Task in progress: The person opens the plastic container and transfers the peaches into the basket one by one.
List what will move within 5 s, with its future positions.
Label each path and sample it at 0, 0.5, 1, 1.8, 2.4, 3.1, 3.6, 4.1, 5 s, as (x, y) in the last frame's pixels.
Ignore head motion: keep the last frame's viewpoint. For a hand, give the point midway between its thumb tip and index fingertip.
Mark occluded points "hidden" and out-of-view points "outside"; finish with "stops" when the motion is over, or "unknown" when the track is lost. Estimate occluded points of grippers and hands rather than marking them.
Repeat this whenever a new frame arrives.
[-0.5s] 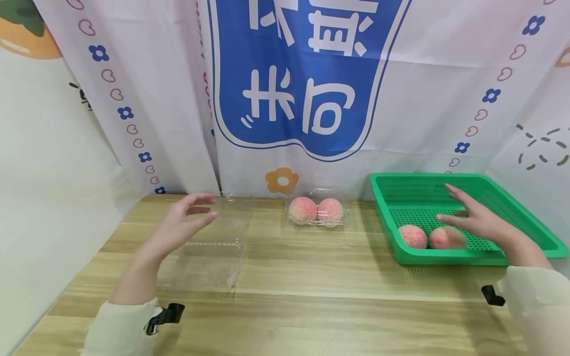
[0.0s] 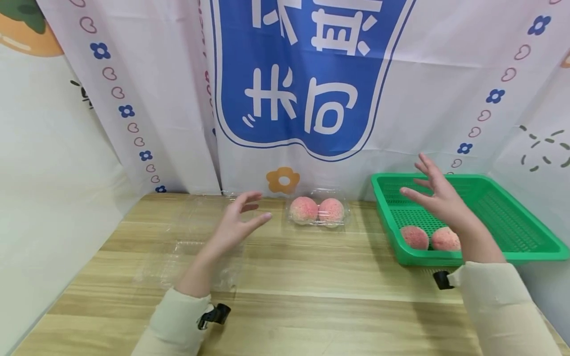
clear plastic clamshell container: (318, 211) (318, 211) (318, 211) (318, 209) (318, 208) (324, 204) (321, 215) (321, 231) (321, 241)
pink peach: (331, 212) (331, 212) (331, 212) (331, 211) (332, 211) (339, 206) (336, 215) (337, 232) (336, 243)
pink and cream peach: (304, 210) (304, 210) (304, 210) (303, 209) (304, 209) (307, 206) (303, 216) (304, 232) (306, 242)
left hand: (258, 204) (282, 199) (290, 202) (289, 209) (286, 212) (288, 210) (282, 222) (281, 239) (280, 249)
right hand: (402, 170) (355, 174) (341, 193) (335, 209) (335, 213) (343, 207) (342, 217) (343, 233) (343, 245)

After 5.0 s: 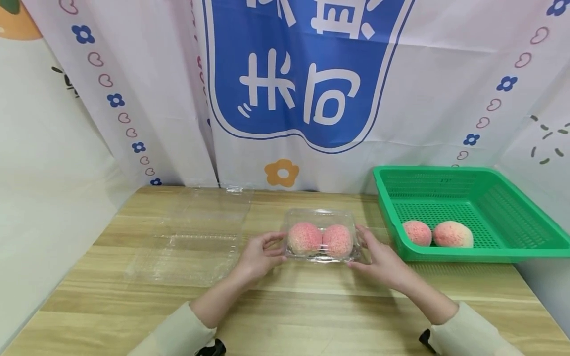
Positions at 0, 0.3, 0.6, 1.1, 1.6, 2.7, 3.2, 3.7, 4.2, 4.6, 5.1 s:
pink peach: (337, 241) (334, 240) (332, 240) (327, 240) (322, 241) stops
right hand: (343, 241) (322, 237) (297, 242) (295, 245) (292, 241) (300, 245) (329, 245) (325, 245) (331, 242) stops

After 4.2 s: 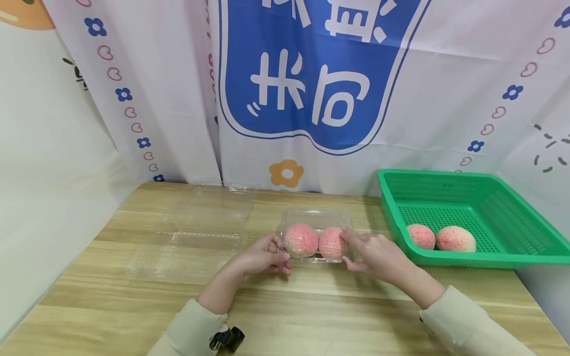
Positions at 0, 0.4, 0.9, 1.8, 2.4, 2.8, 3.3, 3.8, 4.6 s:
clear plastic clamshell container: (317, 237) (316, 237) (316, 236) (316, 236) (317, 233) (316, 230) (314, 227) stops
right hand: (336, 243) (339, 241) (337, 244) (339, 231) (342, 207) (342, 194) (338, 186) (335, 184) (332, 195)

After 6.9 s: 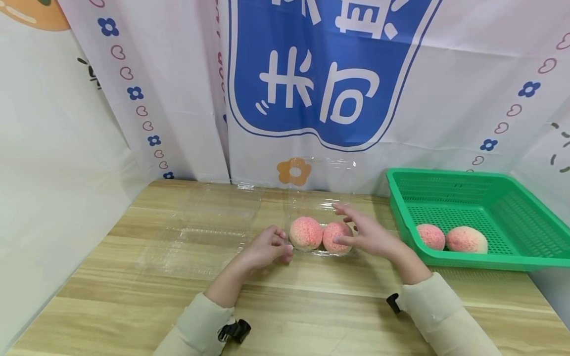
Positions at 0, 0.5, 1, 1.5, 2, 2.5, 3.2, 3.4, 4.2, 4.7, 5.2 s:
pink peach: (338, 237) (337, 238) (336, 236) (337, 235) (337, 233) (338, 231) (339, 228) (342, 226) (358, 210) (395, 194) (450, 192)
right hand: (325, 222) (324, 232) (321, 234) (321, 235) (321, 232) (321, 231) (324, 228) (326, 226) (344, 209) (382, 192) (435, 188)

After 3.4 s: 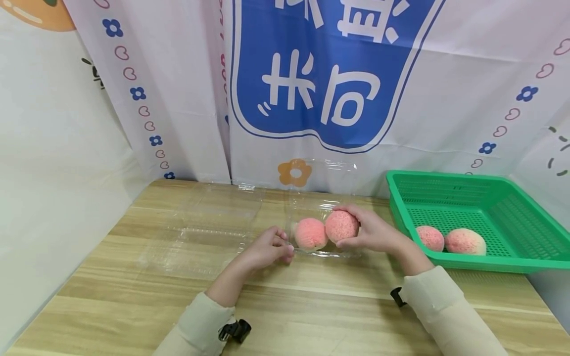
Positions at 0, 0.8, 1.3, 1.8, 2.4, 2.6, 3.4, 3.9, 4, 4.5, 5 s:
pink peach: (342, 226) (359, 211) (395, 195) (449, 194) (490, 203) (497, 204) (509, 214) (508, 224) (507, 224) (500, 233) (499, 238)
right hand: (327, 227) (344, 210) (382, 193) (435, 190) (473, 197) (481, 199) (495, 207) (490, 219) (489, 221) (485, 230) (480, 237)

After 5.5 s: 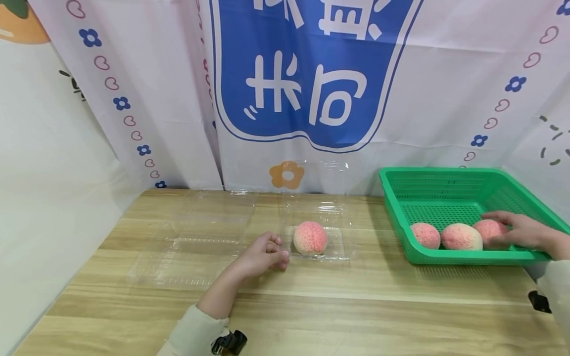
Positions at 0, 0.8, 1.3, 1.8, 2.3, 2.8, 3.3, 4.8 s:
right hand: (476, 228) (462, 210) (448, 200) (412, 195) (372, 195) (326, 213) (306, 230) (299, 237)

